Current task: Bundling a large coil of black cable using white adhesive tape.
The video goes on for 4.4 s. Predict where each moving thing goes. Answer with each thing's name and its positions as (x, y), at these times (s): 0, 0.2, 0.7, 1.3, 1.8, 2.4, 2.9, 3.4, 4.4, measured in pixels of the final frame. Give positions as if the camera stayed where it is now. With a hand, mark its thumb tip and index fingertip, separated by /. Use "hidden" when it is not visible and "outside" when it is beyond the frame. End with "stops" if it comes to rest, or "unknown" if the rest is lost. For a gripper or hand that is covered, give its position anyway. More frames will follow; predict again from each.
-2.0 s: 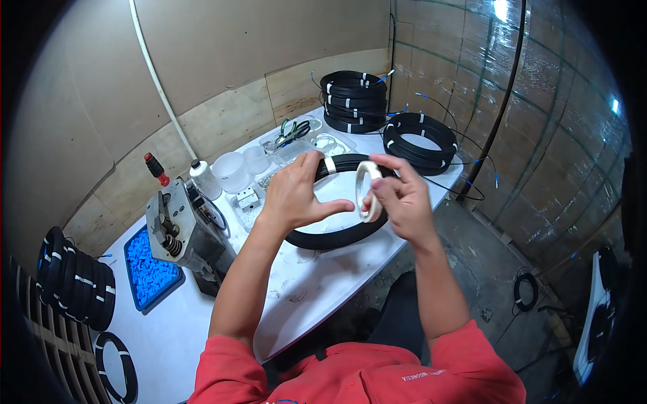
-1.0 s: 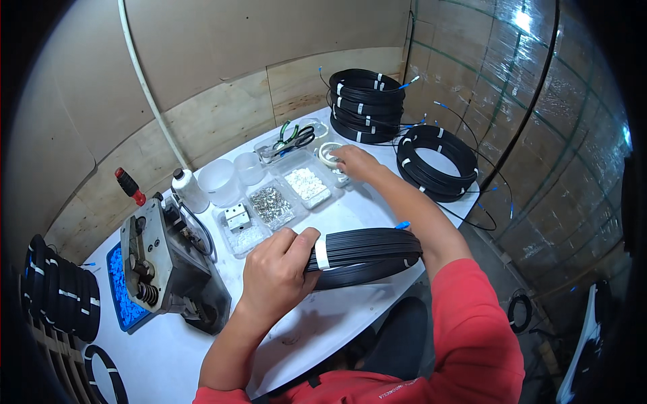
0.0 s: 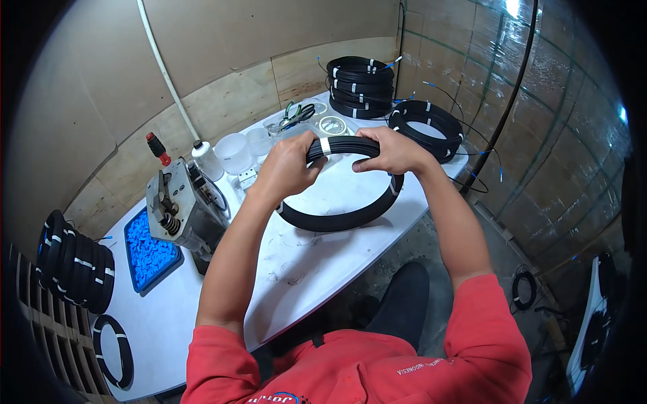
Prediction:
large black cable coil: (339, 184) (339, 185) (339, 185) (339, 178) (342, 156) (331, 176) (329, 189) (333, 189) (338, 189)
left hand: (320, 161)/(314, 148) (318, 158)/(311, 150) (320, 158)/(309, 153) (307, 167)/(294, 154) (284, 159)/(281, 152) (299, 153)/(292, 138) (307, 166)/(295, 145) (306, 164)/(294, 141) (320, 161)/(301, 148)
right hand: (355, 171)/(359, 154) (354, 172)/(364, 159) (355, 172)/(360, 157) (370, 158)/(373, 153) (393, 156)/(394, 158) (367, 149)/(370, 124) (366, 163)/(362, 155) (370, 165)/(366, 157) (355, 166)/(336, 138)

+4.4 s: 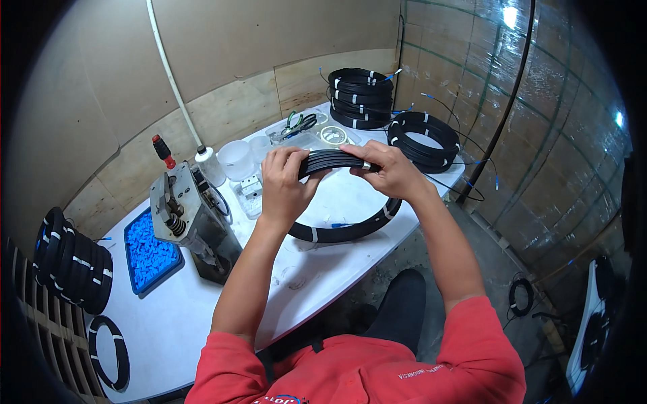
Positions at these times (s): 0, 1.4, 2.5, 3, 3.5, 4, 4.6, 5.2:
left hand: (323, 168)/(306, 156) (343, 179)/(330, 167) (338, 191)/(329, 174) (334, 190)/(320, 176) (339, 190)/(329, 174) (341, 176)/(331, 164) (331, 172)/(322, 163) (332, 178)/(324, 165)
right hand: (357, 174)/(339, 147) (365, 172)/(361, 157) (366, 175)/(371, 164) (377, 167)/(381, 157) (377, 166)/(381, 155) (376, 169)/(379, 160) (374, 164)/(380, 154) (375, 158)/(378, 149)

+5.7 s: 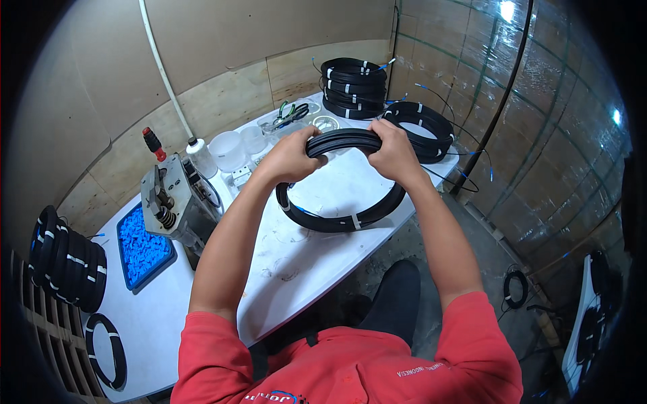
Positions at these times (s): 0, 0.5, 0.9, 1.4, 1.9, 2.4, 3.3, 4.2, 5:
large black cable coil: (341, 181) (344, 182) (341, 182) (339, 183) (342, 183) (343, 184) (334, 181) (345, 215) (346, 213)
left hand: (327, 160)/(319, 152) (335, 155)/(329, 145) (337, 158)/(328, 148) (333, 158)/(324, 151) (334, 156)/(326, 146) (328, 156)/(325, 150) (319, 153)/(311, 148) (303, 230)/(310, 209) (308, 224)/(312, 206)
right hand: (366, 148)/(369, 137) (364, 152)/(369, 142) (350, 160)/(360, 144) (348, 160)/(354, 144) (350, 153)/(356, 140) (355, 158)/(359, 144) (366, 117)/(354, 120) (333, 140)/(325, 135) (327, 128)/(329, 125)

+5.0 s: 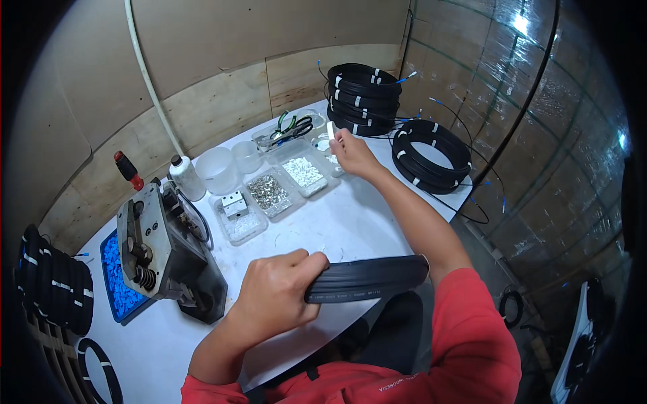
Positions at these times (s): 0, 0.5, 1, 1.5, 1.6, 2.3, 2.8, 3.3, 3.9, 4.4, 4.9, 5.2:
large black cable coil: (359, 280) (357, 245) (360, 251) (362, 254) (361, 254) (364, 251) (364, 250) (363, 250) (362, 247) (359, 244) (359, 240) (360, 237)
white adhesive tape roll: (333, 135) (354, 142) (334, 161) (337, 164) (337, 163) (339, 157) (341, 158) (337, 164) (327, 166) (324, 161) (384, 111) (386, 122)
left hand: (314, 290)/(320, 272) (321, 229)/(325, 213) (325, 235)/(334, 209) (322, 237)/(337, 204) (323, 237)/(338, 203) (327, 232)/(338, 210) (327, 230)/(336, 211) (329, 230)/(337, 210) (329, 222)/(338, 204) (326, 217)/(332, 200) (337, 213)/(338, 199) (341, 206)/(339, 192)
right hand: (332, 149)/(334, 144) (365, 128)/(352, 127) (339, 191)/(352, 157) (342, 204)/(352, 160) (344, 204)/(351, 161) (353, 198)/(363, 170) (355, 191)/(372, 160) (373, 155)/(368, 157) (376, 167)/(363, 155) (339, 185)/(324, 169) (398, 118)/(393, 132) (401, 134)/(413, 136)

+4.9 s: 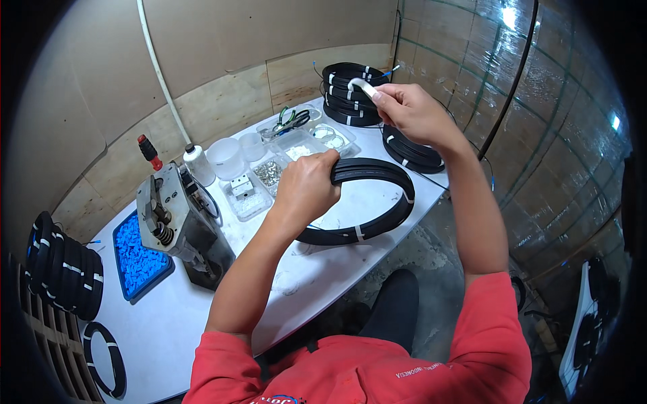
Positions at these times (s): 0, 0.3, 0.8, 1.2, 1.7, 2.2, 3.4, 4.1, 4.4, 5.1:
large black cable coil: (352, 201) (353, 199) (349, 196) (351, 196) (352, 196) (346, 196) (342, 193) stops
white adhesive tape roll: (365, 93) (366, 100) (374, 125) (367, 130) (364, 136) (363, 153) (359, 156) (335, 150) (318, 160) (306, 159)
left hand: (331, 178)/(332, 167) (335, 172)/(333, 161) (326, 165)/(323, 146) (326, 168)/(323, 123) (330, 166)/(339, 142) (328, 165)/(332, 154) (339, 176)/(338, 156) (340, 176)/(337, 157) (338, 173)/(327, 158) (332, 177)/(323, 162)
right hand: (375, 95)/(374, 109) (377, 106)/(388, 110) (357, 104)/(367, 99) (352, 122)/(356, 117) (353, 134)/(359, 126) (353, 137)/(359, 132) (343, 132)/(361, 133) (332, 116)/(326, 130) (335, 118)/(330, 132) (332, 115)/(332, 123)

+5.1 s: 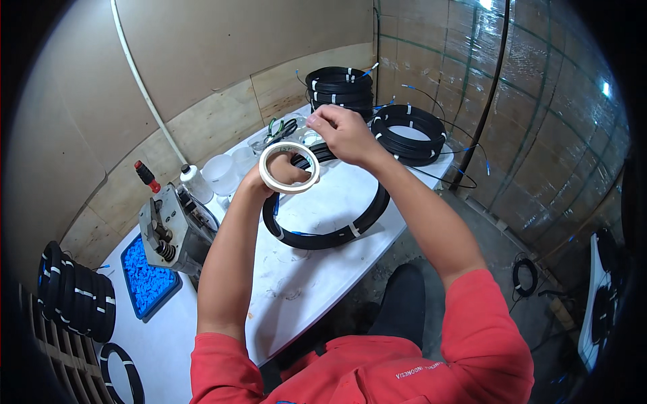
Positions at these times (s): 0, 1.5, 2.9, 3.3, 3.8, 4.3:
white adhesive tape roll: (289, 168) (346, 211) (336, 203) (330, 200) (335, 203) (337, 203)
left hand: (318, 182)/(308, 169) (322, 173)/(318, 158) (322, 175)/(320, 163) (330, 144)/(321, 167) (327, 144)/(319, 166) (329, 140)/(316, 155)
right hand: (308, 123)/(311, 131) (336, 180)/(328, 183) (326, 170)/(325, 183) stops

